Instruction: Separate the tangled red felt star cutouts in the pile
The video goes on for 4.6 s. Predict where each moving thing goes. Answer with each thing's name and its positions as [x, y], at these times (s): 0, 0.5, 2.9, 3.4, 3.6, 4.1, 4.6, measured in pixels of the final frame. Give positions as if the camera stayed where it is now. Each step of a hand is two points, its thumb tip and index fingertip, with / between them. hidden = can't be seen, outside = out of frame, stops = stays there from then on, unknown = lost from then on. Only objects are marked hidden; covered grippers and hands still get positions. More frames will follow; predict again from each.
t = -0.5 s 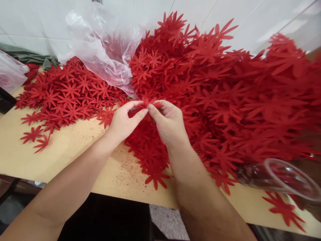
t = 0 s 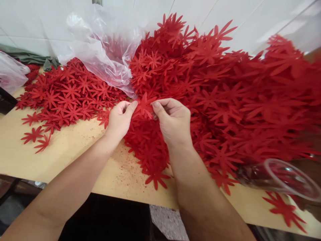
stack of red felt star cutouts: [143, 106] [129, 101] hidden hidden hidden hidden hidden
stack of red felt star cutouts: hidden hidden hidden hidden hidden [112, 83] [119, 93]
left hand: [136, 102]/[133, 112] [128, 101]/[128, 98] [135, 111]/[138, 105] [125, 107]/[129, 101] [122, 107]/[127, 101] [101, 91]/[116, 93] [129, 96]/[132, 90]
right hand: [152, 101]/[152, 106] [180, 97]/[183, 92] [88, 122]/[90, 124] [71, 99]/[72, 95] [72, 95]/[72, 96] [115, 87]/[109, 83] [122, 89]/[127, 85]

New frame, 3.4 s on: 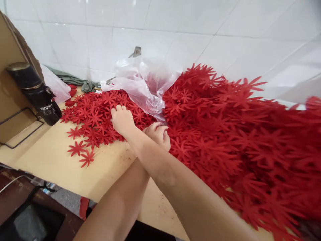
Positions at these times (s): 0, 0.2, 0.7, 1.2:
stack of red felt star cutouts: hidden hidden [166, 114] [169, 123]
left hand: [166, 133]/[169, 128] [162, 133]/[167, 128] [147, 117]/[161, 120] [178, 126]/[181, 122]
right hand: [113, 118]/[113, 114] [116, 115]/[112, 115] [170, 118]/[160, 113] [177, 121]/[177, 116]

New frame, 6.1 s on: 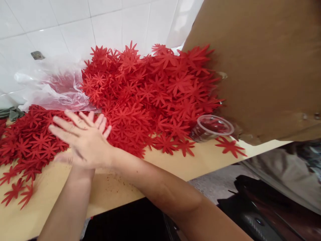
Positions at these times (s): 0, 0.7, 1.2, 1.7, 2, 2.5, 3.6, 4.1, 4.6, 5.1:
stack of red felt star cutouts: hidden [88, 126] [98, 120] [84, 125] [85, 126] [85, 125] [86, 128] [94, 125] [91, 123] [95, 127]
right hand: [55, 159]/[52, 127] [80, 132]/[86, 105] [98, 117]/[90, 100] [87, 127]/[90, 121] [91, 131]/[92, 128] [95, 117]/[97, 117] [90, 129]/[91, 126] [97, 120]/[99, 117] [134, 119]/[132, 115] [204, 133]/[211, 136]

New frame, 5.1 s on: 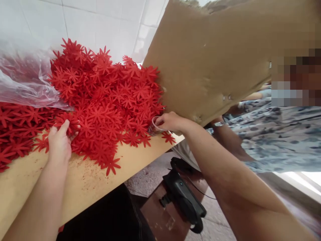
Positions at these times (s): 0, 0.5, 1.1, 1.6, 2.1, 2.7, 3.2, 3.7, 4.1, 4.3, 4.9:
stack of red felt star cutouts: [69, 125] [69, 124] [75, 120] [75, 123] [78, 121] [76, 120] [79, 117] [79, 120] [80, 122] stops
red felt star cutout: hidden hidden hidden hidden hidden hidden hidden hidden [92, 108] [90, 108] [96, 99]
left hand: [71, 121]/[67, 121] [75, 121]/[71, 121] [77, 123]/[76, 123] [82, 124]/[78, 122] [81, 124]/[75, 123] [81, 122]/[76, 123] [83, 122]/[81, 123] [84, 123]/[80, 121] [81, 124]/[78, 127] [79, 124]/[76, 126] [81, 122]/[76, 124]
right hand: [157, 129]/[161, 131] [154, 115]/[156, 118] [78, 122]/[75, 115] [80, 120]/[78, 118] [89, 108]/[93, 109] [79, 117]/[80, 112] [81, 113]/[87, 123] [81, 112]/[84, 115] [89, 107]/[95, 105] [87, 107]/[93, 109] [91, 107]/[96, 98]

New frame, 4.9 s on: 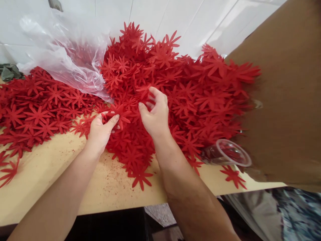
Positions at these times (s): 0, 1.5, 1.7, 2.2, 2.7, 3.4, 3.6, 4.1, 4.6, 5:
stack of red felt star cutouts: [117, 114] [111, 113] [115, 112] [114, 113] [117, 111] [105, 112] [106, 112] [99, 110] [107, 112] [115, 111]
left hand: [121, 115]/[114, 115] [119, 112]/[112, 116] [115, 109]/[113, 114] [118, 112]/[112, 116] [123, 114]/[116, 112] [112, 112]/[105, 112] [116, 111]/[107, 110] [106, 109]/[100, 108] [116, 112]/[107, 112] [113, 107]/[114, 118]
right hand: [137, 100]/[145, 90] [115, 116]/[119, 107] [116, 116]/[116, 112] [135, 97]/[135, 106] [125, 103]/[131, 118] [137, 100]/[134, 99] [121, 110]/[117, 114] [137, 103]/[140, 91] [109, 119]/[110, 113] [118, 110]/[120, 116]

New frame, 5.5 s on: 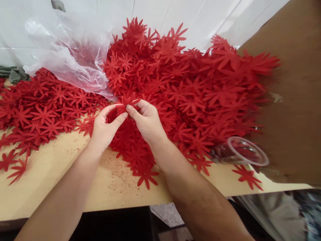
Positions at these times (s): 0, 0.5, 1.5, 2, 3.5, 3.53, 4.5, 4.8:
stack of red felt star cutouts: [124, 106] [124, 111] [122, 108] [99, 102] [108, 111] [108, 111] [116, 111] [112, 112]
left hand: [128, 114]/[124, 106] [128, 120]/[124, 112] [123, 111]/[120, 107] [107, 106]/[105, 107] [117, 112]/[112, 112] [117, 112]/[112, 112] [120, 112]/[116, 107] [118, 110]/[112, 108]
right hand: [124, 106]/[126, 108] [131, 99]/[129, 105] [120, 113]/[128, 119] [129, 108]/[131, 106] [145, 95]/[145, 87] [143, 97]/[141, 88] [125, 107]/[123, 104] [117, 114]/[120, 107]

